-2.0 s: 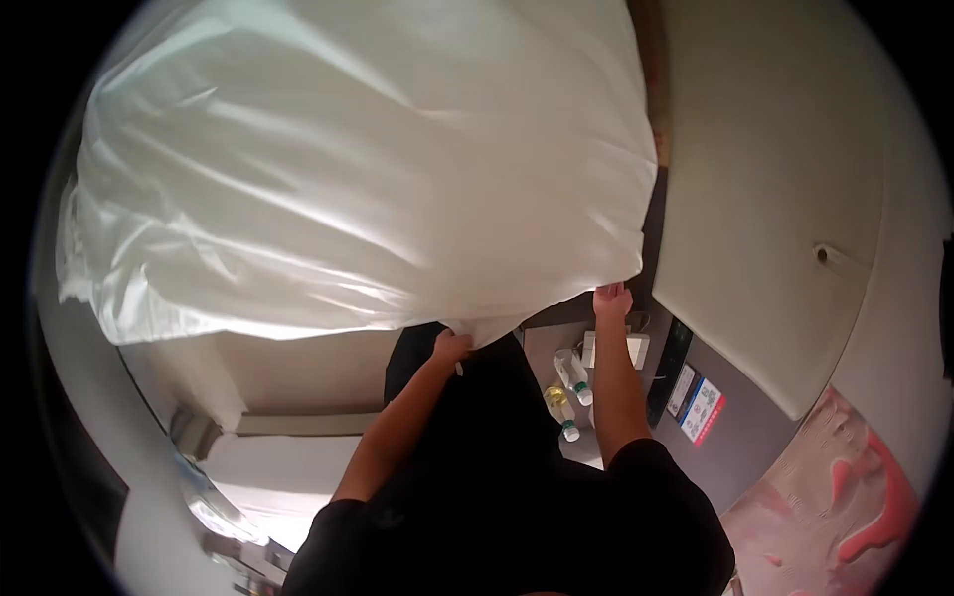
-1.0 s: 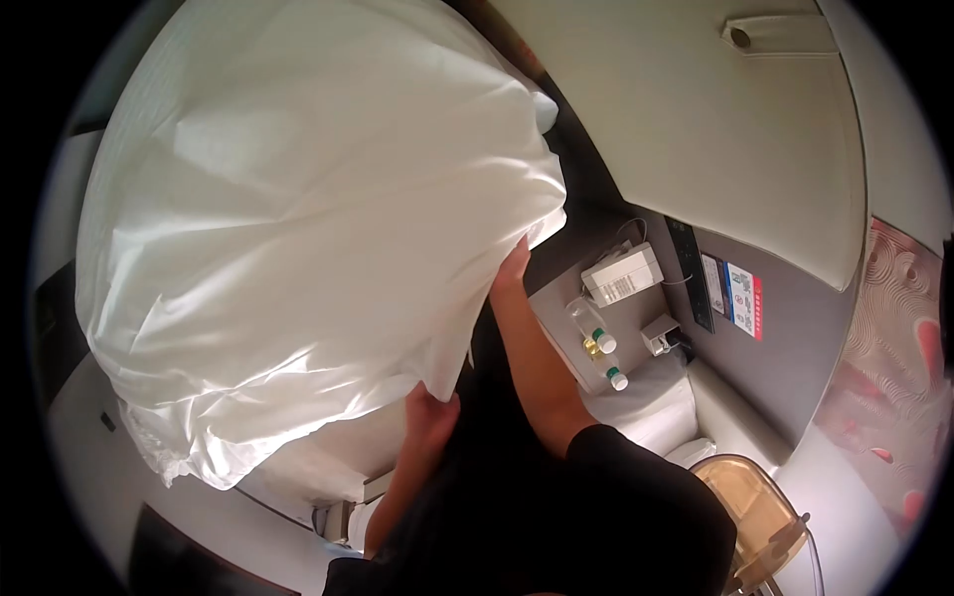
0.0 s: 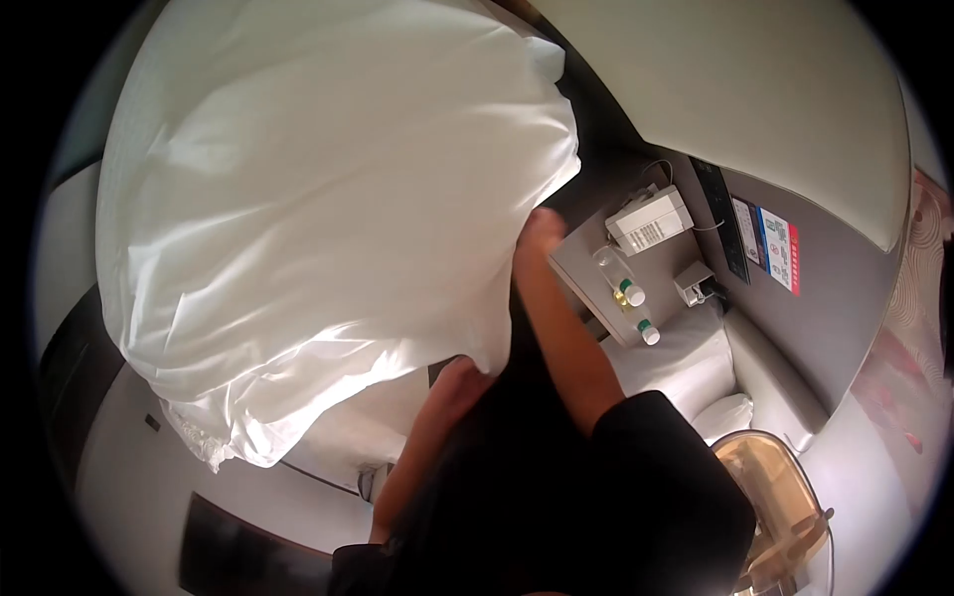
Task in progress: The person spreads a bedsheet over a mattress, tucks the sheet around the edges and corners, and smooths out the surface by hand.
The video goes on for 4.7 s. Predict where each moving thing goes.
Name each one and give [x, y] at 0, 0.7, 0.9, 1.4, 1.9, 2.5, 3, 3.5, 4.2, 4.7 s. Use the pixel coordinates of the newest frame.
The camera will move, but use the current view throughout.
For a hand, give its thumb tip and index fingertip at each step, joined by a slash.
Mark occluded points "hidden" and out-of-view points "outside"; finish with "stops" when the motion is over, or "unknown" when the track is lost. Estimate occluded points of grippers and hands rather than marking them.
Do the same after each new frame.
white bedsheet: [328, 201] [324, 213] [324, 213] [338, 196] [358, 164] [331, 177] [289, 198] [204, 310] stops
left hand: [478, 359]/[487, 349] [434, 337]/[433, 328] [439, 335]/[440, 325] [507, 222]/[511, 204] [517, 202]/[509, 202] [473, 203]/[467, 203] [431, 208]/[437, 207] [423, 447]/[426, 442] [406, 499]/[409, 497] [389, 501]/[390, 499]
right hand: [552, 213]/[554, 212] [558, 185]/[567, 194] [556, 219]/[557, 214] [487, 261]/[478, 258] [473, 212]/[465, 204] [500, 150]/[478, 134] [657, 149]/[646, 131] [417, 359]/[402, 347] [374, 446]/[377, 436] [327, 474]/[327, 466]

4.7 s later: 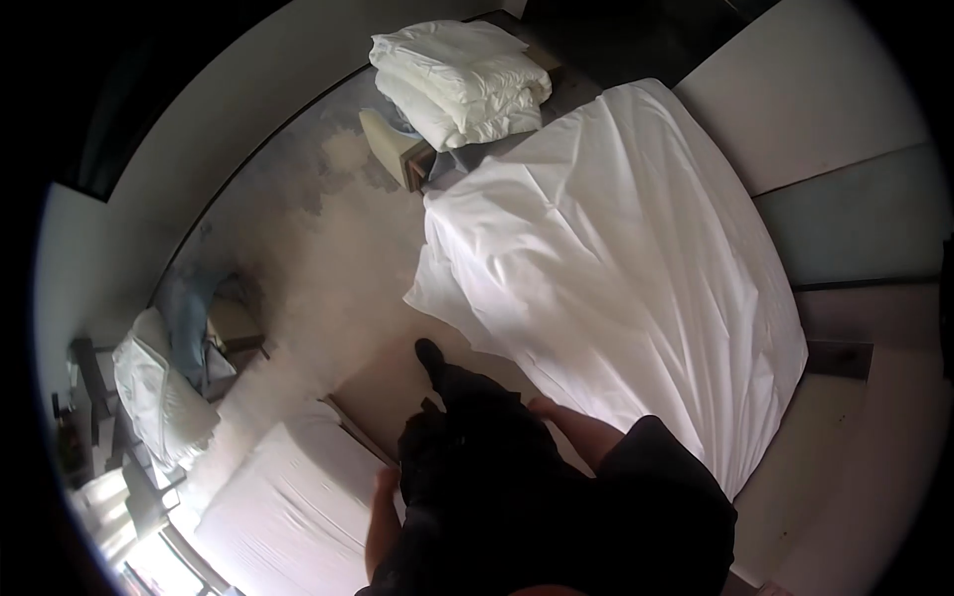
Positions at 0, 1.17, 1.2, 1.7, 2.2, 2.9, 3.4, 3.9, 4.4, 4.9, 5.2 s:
white bedsheet: [626, 276] [626, 276] [626, 276] [626, 276] [626, 276] [626, 276] [626, 276] [681, 156] [695, 147] [683, 156] [685, 161]
left hand: [390, 463]/[388, 462] [288, 47]/[292, 48] [286, 52]/[288, 53] outside outside [641, 9]/[639, 9] [690, 77]/[691, 81] [706, 148]/[703, 150] [726, 130]/[722, 129] [723, 119]/[720, 120] [720, 113]/[717, 113]
right hand: [521, 411]/[530, 411] [380, 33]/[382, 33] [381, 19]/[383, 19] [412, 7]/[415, 14] outside/[474, 1] outside [671, 58]/[671, 64] [674, 89]/[676, 92] [681, 86]/[682, 88] [652, 83]/[642, 81] [645, 79]/[642, 77]

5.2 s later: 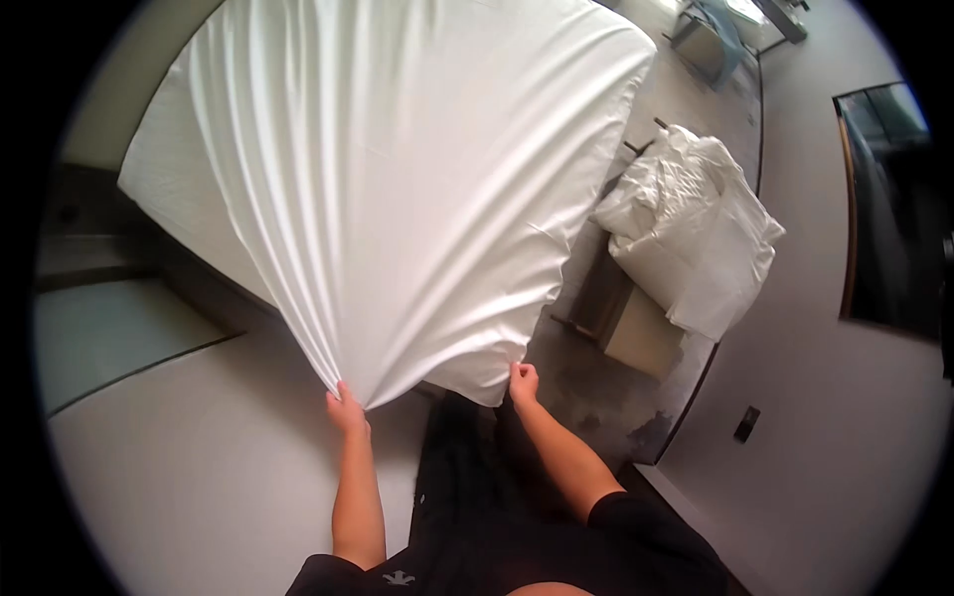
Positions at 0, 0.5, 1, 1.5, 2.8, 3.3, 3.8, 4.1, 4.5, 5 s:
white bedsheet: [410, 171] [413, 182] [421, 174] [415, 117] [415, 117] [415, 117] [226, 92] [198, 107] [200, 126] [282, 136]
left hand: [339, 382]/[343, 387] [359, 420]/[357, 423] [386, 397]/[380, 405] [341, 452]/[339, 447] [205, 358]/[206, 354] [185, 247]/[188, 244] [162, 186]/[176, 178] [139, 166]/[153, 163] [101, 245]/[104, 248] [159, 265]/[157, 280]
right hand: [514, 363]/[517, 370] [545, 419]/[552, 422] [520, 399]/[523, 394] [547, 388]/[544, 385] [316, 323]/[321, 315] [194, 206]/[191, 188] [181, 196]/[181, 194] [147, 258]/[145, 260] [151, 281]/[151, 281] [240, 281]/[244, 277]

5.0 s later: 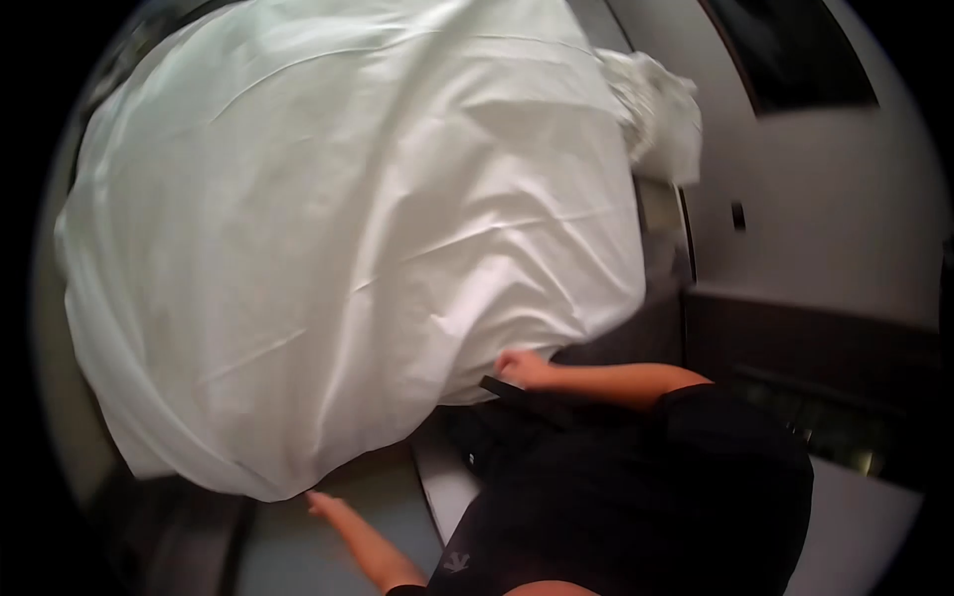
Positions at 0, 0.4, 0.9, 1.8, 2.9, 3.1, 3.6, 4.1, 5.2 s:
white bedsheet: [358, 238] [434, 190] [455, 168] [420, 196] [285, 195] [285, 195] [285, 195] [90, 368] [84, 374]
left hand: [309, 485]/[315, 499] [499, 355]/[481, 363] [502, 379]/[489, 385] [504, 460]/[491, 463] [380, 522]/[378, 520] [360, 544]/[359, 543] [162, 483]/[161, 485] [103, 413]/[108, 401] [124, 514]/[126, 505]
right hand: [510, 374]/[504, 369] [619, 312]/[616, 324] [627, 314]/[628, 322] [659, 281]/[660, 285] [385, 349]/[388, 343] [298, 376]/[297, 369] [332, 430]/[344, 428] [194, 446]/[199, 442] [87, 477]/[87, 475]

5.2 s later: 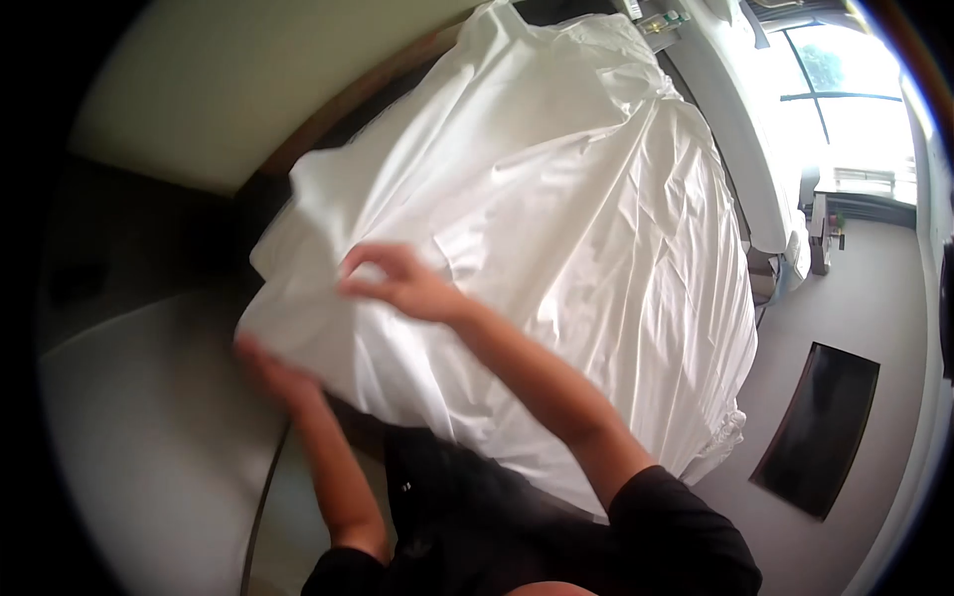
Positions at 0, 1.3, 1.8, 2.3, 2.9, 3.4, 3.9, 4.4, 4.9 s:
white bedsheet: [537, 246] [499, 258] [548, 327] [601, 369] [582, 327] stops
left hand: [248, 342]/[253, 323] [173, 259]/[161, 264] [416, 403]/[410, 412] [434, 442]/[423, 447] [537, 473]/[535, 459] [529, 481]/[530, 461] [575, 531]/[570, 523] [650, 507]/[646, 501] [620, 545]/[613, 543]
right hand: [346, 286]/[346, 281] [486, 387]/[484, 380] [534, 491]/[536, 488] [570, 493]/[560, 494] [555, 509]/[550, 511] [554, 561]/[553, 561] [568, 557]/[568, 557] [615, 554]/[613, 554] [650, 544]/[649, 546]

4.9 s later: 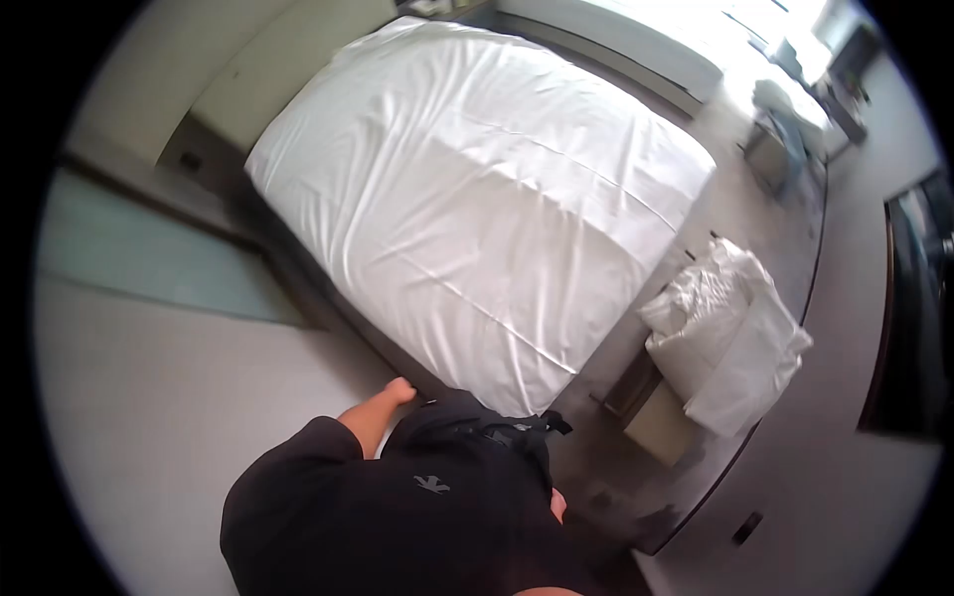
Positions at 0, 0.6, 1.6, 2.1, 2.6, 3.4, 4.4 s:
white bedsheet: [484, 201] [486, 233] [522, 252] [520, 242] [506, 236] [517, 204] [517, 204]
left hand: [414, 396]/[411, 396] [521, 419]/[507, 417] [530, 412]/[519, 414] [529, 418]/[526, 421] [530, 426]/[525, 427] [560, 213]/[543, 202] [601, 223]/[591, 208]
right hand: [558, 487]/[553, 490] [618, 349]/[619, 352] [602, 329]/[604, 336] [618, 338]/[621, 347] [616, 350]/[618, 357] [644, 194]/[641, 179] [697, 185]/[701, 191]

